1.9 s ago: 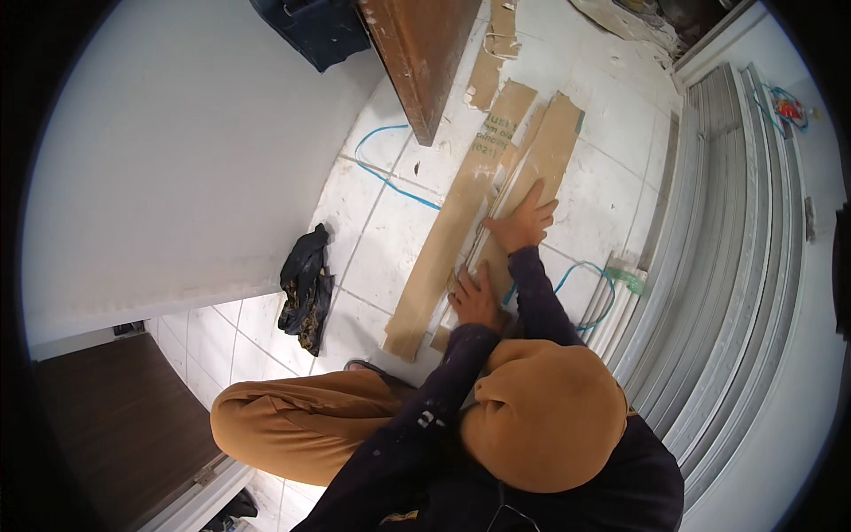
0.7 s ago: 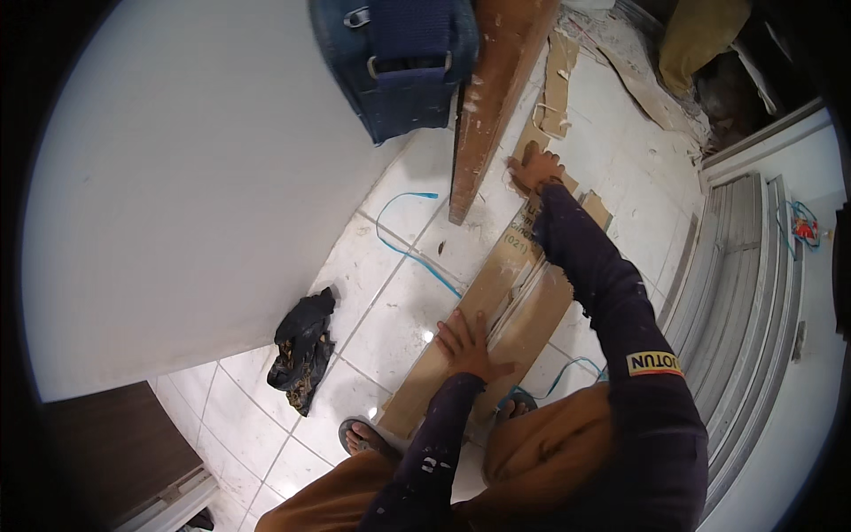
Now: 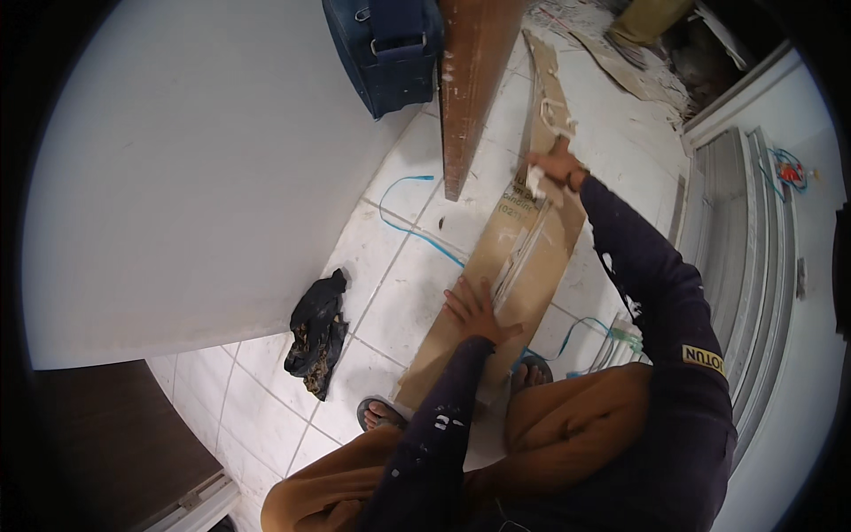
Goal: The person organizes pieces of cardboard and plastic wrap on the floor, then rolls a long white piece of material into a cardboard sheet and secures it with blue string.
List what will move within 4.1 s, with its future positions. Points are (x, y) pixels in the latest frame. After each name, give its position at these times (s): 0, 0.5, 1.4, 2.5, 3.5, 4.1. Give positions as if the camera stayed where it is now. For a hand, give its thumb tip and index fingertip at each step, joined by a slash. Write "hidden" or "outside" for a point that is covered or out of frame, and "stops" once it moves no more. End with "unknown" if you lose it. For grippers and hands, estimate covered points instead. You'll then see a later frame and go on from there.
torn brown cardboard strip: (548, 117) (529, 249) (486, 261) (472, 294) (475, 274) (471, 281)
left hand: (521, 326)/(482, 279) (502, 286)/(481, 265) (459, 325)/(435, 288) (425, 354)/(416, 342) (421, 372)/(390, 384) (422, 372)/(392, 385)
right hand: (524, 156)/(557, 143) (473, 357)/(512, 316) (510, 231)/(478, 219) (506, 285)/(465, 272) (486, 298)/(441, 283) (481, 302)/(442, 287)

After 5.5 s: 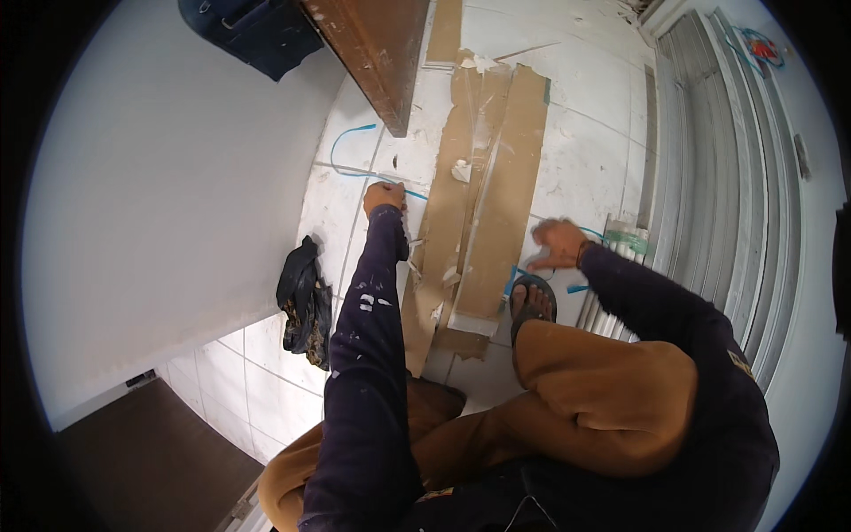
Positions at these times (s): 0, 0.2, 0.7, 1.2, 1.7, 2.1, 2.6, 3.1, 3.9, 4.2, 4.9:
blue plastic string: (412, 193) (419, 192) (432, 164) (413, 183) (428, 180) (409, 188) stops
folded brown board with green lettering: (445, 24) (445, 24) (445, 24) (445, 24) (445, 24) (445, 24) (445, 24) outside (481, 136) (480, 169) (519, 217)
left hand: (403, 181)/(398, 192) (404, 175)/(404, 179) (416, 154)/(416, 155) (359, 171)/(365, 168) (329, 136)/(315, 133) (352, 194)/(326, 195) (400, 216)/(375, 202) (400, 219)/(371, 204) (483, 114)/(491, 138) (482, 158)/(486, 162) (510, 306)/(501, 262)
right hand: (532, 269)/(543, 243) (529, 283)/(531, 273) (576, 206)/(570, 204) (576, 227)/(579, 230) (642, 185)/(648, 185) (544, 83)/(544, 72) (430, 55)/(460, 24) (437, 6)/(467, 8) (474, 206)/(498, 173) (485, 196)/(500, 187) (523, 145)/(512, 152)

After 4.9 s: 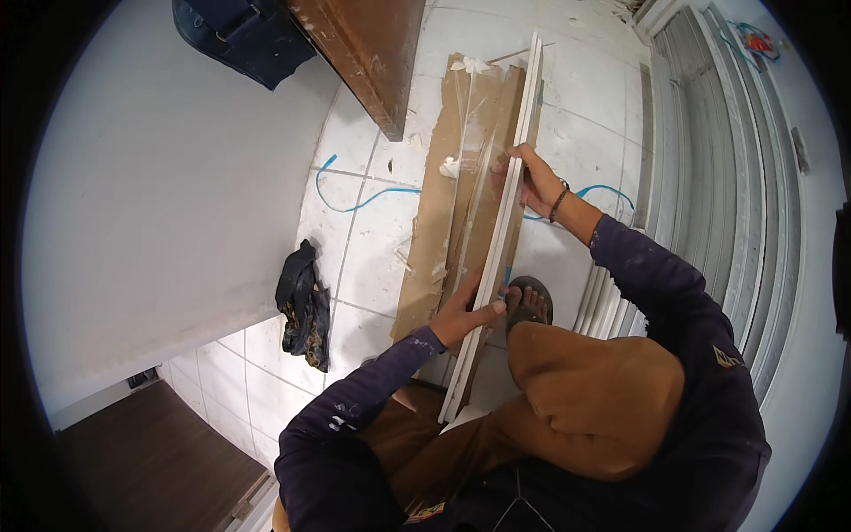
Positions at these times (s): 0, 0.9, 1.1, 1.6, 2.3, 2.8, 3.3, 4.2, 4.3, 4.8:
folded brown board with green lettering: (505, 219) (481, 198) (476, 196) stops
folded brown and white board with round green logo: hidden hidden hidden hidden hidden hidden hidden outside outside (512, 115)
left hand: (501, 308)/(493, 265) (445, 269)/(430, 242) (442, 264)/(427, 238) (461, 281)/(451, 241) (460, 272)/(462, 229) (314, 286)/(318, 262) (367, 303)/(372, 285) (365, 288)/(373, 280) (367, 240)/(372, 239) (486, 147)/(497, 156)
right hand: (512, 148)/(503, 156) (502, 147)/(511, 143) (492, 155)/(508, 155) (528, 174)/(543, 170) (518, 190)/(506, 166) (523, 210)/(509, 185) (569, 203)/(557, 187) outside outside (516, 239)/(515, 213)

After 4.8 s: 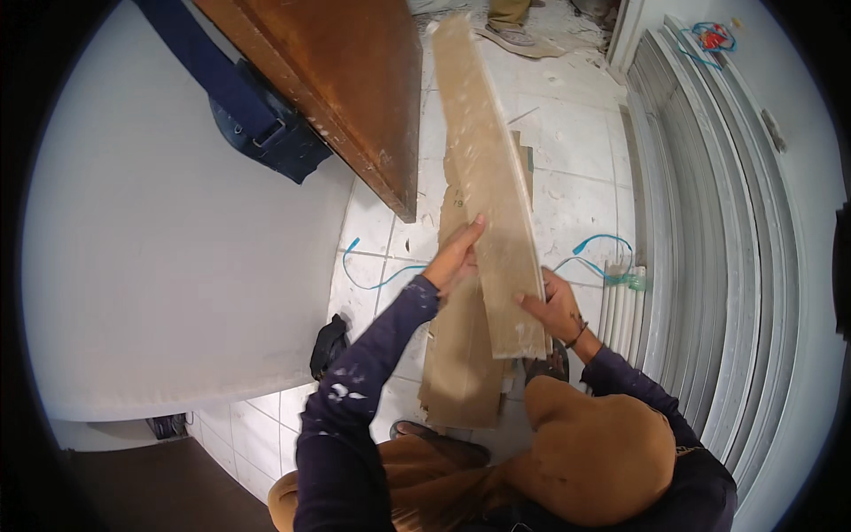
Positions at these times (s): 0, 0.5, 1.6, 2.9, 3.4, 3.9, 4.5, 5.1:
folded brown and white board with round green logo: (492, 186) (469, 243) (474, 245) (481, 257) (473, 253) (477, 259) (482, 259) (473, 259)
left hand: (482, 216)/(495, 222) (441, 254)/(466, 251) (472, 284)/(441, 257) (468, 295)/(465, 281) (455, 296)/(421, 268) (465, 298)/(435, 270) (481, 306)/(462, 275) (494, 323)/(466, 276)
right hand: (518, 294)/(516, 271) (495, 357)/(488, 323) (492, 271)/(495, 260) (499, 299)/(510, 294) (524, 279)/(537, 260) (489, 282)/(527, 243) (510, 269)/(523, 244) (474, 285)/(503, 246)

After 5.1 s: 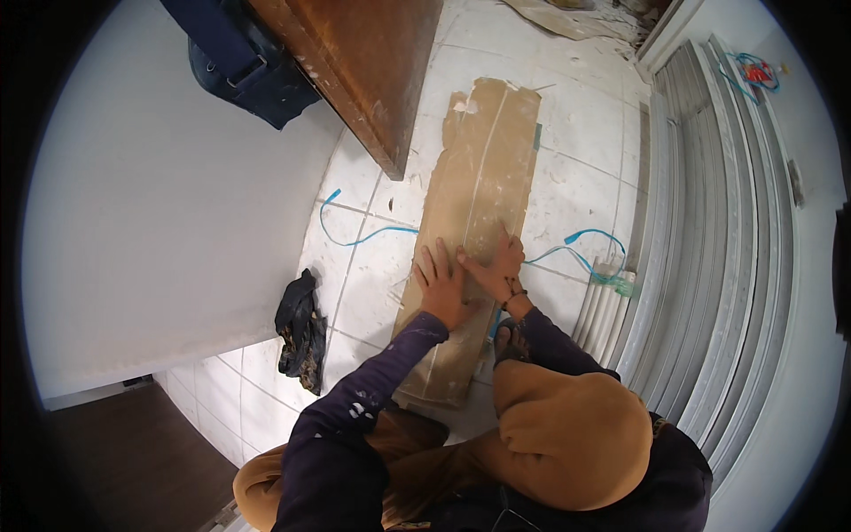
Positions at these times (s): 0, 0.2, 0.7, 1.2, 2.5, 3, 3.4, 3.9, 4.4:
left hand: (478, 301)/(458, 248) (453, 275)/(444, 237) (452, 265)/(429, 234) (453, 256)/(442, 245) (510, 284)/(503, 253) (457, 263)/(432, 235) (460, 261)/(433, 232) (451, 277)/(437, 243) (463, 257)/(432, 224)
right hand: (465, 258)/(501, 223) (464, 250)/(508, 218) (475, 249)/(516, 216) (477, 250)/(516, 220) (541, 227)/(545, 220) (473, 273)/(509, 225) (473, 272)/(504, 223) (472, 287)/(503, 242) (478, 257)/(524, 219)

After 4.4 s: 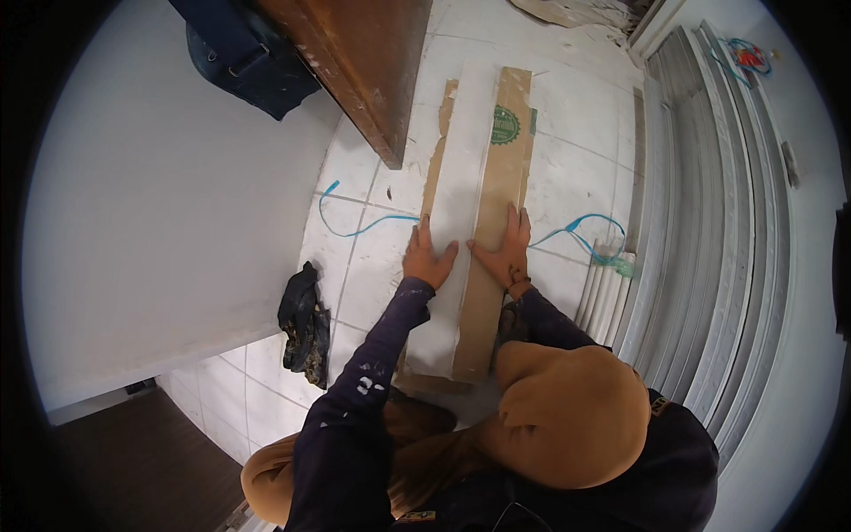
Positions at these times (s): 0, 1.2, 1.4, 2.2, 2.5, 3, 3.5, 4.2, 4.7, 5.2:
left hand: (455, 245)/(422, 215) (465, 258)/(461, 225) (448, 266)/(453, 237) (434, 279)/(416, 280) (420, 287)/(411, 265) (444, 248)/(411, 224) (443, 248)/(411, 220) (451, 242)/(423, 214) (432, 231)/(404, 204) (450, 253)/(421, 217)
right hand: (470, 244)/(514, 204) (474, 258)/(487, 217) (484, 258)/(497, 218) (498, 266)/(512, 250) (491, 281)/(506, 259) (486, 242)/(514, 216) (494, 254)/(520, 223) (479, 282)/(512, 248) (486, 279)/(516, 248) (492, 305)/(514, 268)

